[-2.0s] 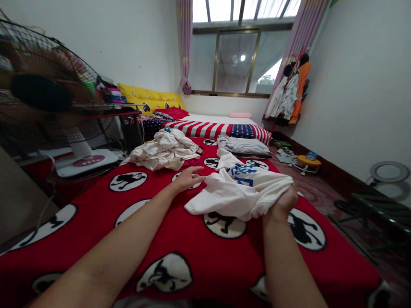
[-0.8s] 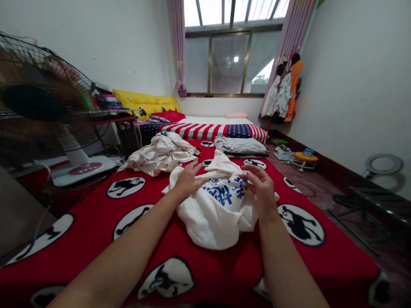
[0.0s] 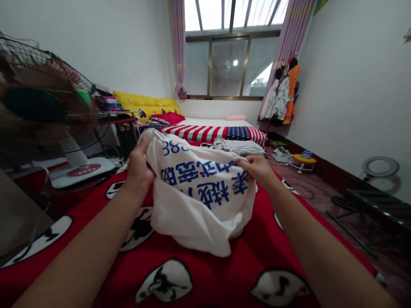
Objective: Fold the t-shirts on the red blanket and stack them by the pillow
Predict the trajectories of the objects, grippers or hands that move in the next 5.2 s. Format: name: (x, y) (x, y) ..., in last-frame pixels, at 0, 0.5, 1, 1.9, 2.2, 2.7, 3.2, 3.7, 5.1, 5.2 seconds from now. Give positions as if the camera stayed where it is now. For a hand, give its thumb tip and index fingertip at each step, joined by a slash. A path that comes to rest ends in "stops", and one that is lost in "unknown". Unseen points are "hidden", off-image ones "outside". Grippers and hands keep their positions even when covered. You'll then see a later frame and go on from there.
white t-shirt with blue print: (202, 190) (189, 179) (205, 177) (223, 181) (211, 195) (212, 207) (214, 207) (213, 201) (212, 205) (213, 197)
left hand: (148, 137)/(155, 137) (157, 167)/(151, 159) (156, 169)/(153, 161) (144, 182)/(155, 176) (122, 203)/(132, 199) (158, 179)/(160, 176) (176, 178)/(183, 182) (187, 164)/(192, 159) (158, 169)/(155, 170) (139, 160)/(134, 162)
right hand: (235, 159)/(239, 166) (217, 203)/(219, 186) (267, 176)/(262, 175) (246, 210)/(241, 213) (265, 221)/(261, 225) (255, 185)/(255, 186) (228, 181)/(226, 181) (226, 184)/(223, 185) stops

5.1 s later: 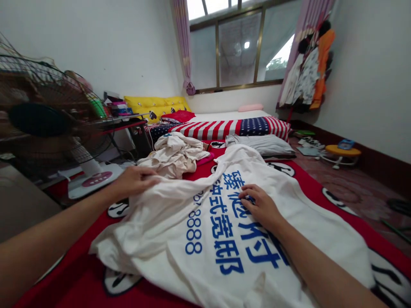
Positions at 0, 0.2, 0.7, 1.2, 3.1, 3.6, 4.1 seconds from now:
white t-shirt with blue print: (225, 227) (226, 215) (226, 219) (218, 232) (211, 235) (200, 241) (212, 248)
left hand: (158, 182)/(156, 182) (140, 170)/(136, 171) (170, 224)/(175, 215) (108, 296)/(94, 294) (195, 299)/(208, 262) outside (167, 198)/(172, 188)
right hand: (244, 199)/(239, 199) (244, 199)/(240, 199) (245, 199)/(241, 199) (245, 198)/(242, 198) (318, 219)/(337, 232) (355, 224)/(349, 212) (323, 217)/(325, 218)

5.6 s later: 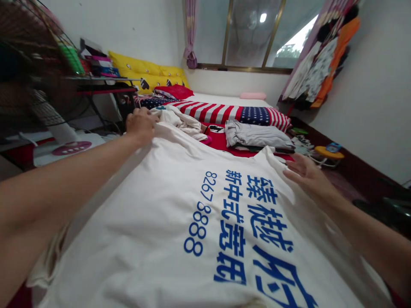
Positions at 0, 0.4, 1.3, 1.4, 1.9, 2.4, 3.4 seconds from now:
white t-shirt with blue print: (202, 218) (204, 230) (189, 222) (189, 223) (193, 223) (191, 217) (180, 216)
left hand: (158, 124)/(159, 122) (195, 177)/(200, 164) unknown
right hand: (281, 170)/(291, 153) (302, 192)/(299, 184) (276, 229)/(263, 215) (281, 221)/(276, 204) (297, 207)/(287, 198) (331, 207)/(329, 195) (296, 230)/(296, 228)

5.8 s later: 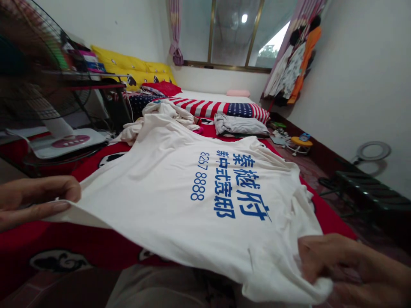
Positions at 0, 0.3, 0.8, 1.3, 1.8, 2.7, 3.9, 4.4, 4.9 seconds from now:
white t-shirt with blue print: (193, 188) (191, 173) (188, 175) (189, 175) (190, 174) (190, 173) (199, 170) stops
right hand: (319, 287)/(304, 275) (279, 194)/(276, 193) (253, 192)/(257, 183) (292, 215)/(288, 207) (310, 196)/(305, 195) (280, 182)/(280, 186) (287, 172)/(285, 170) unknown

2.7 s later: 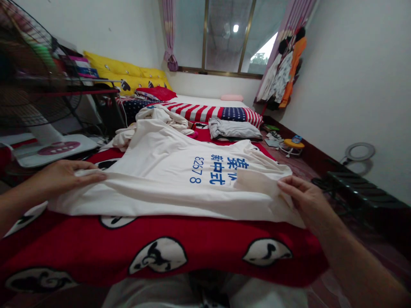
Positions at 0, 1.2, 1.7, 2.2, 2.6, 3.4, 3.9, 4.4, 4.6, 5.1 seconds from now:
white t-shirt with blue print: (183, 178) (192, 174) (191, 172) (190, 172) (190, 174) (189, 173) (192, 170) (192, 171) (190, 170) (187, 170)
left hand: (107, 176)/(98, 173) (124, 156)/(119, 152) (130, 159)/(122, 155) (178, 165)/(179, 163) (201, 166)/(202, 166) (234, 211)/(241, 203) (228, 196)/(237, 196) (234, 211)/(231, 215) (245, 199)/(238, 201) (243, 172)/(243, 160)
right hand: (272, 185)/(273, 189) (279, 175)/(277, 172) unknown

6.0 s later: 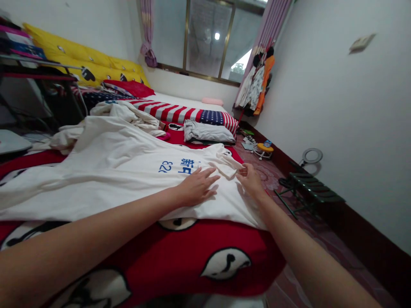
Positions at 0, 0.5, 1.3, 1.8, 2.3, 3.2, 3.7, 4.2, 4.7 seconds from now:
white t-shirt with blue print: (148, 175) (148, 179) (146, 175) (145, 179) (148, 178) (141, 182) (142, 181) (147, 179) (148, 179)
left hand: (215, 191)/(220, 180) (180, 208)/(188, 193) (182, 214)/(184, 216) (185, 205)/(192, 202) unknown
right hand: (237, 174)/(239, 164) (226, 194)/(227, 182) (220, 214)/(218, 217) (245, 194)/(242, 193) (262, 192)/(260, 195) (281, 205)/(273, 201) (282, 209)/(283, 208) (252, 189)/(254, 185) (244, 178)/(243, 176)

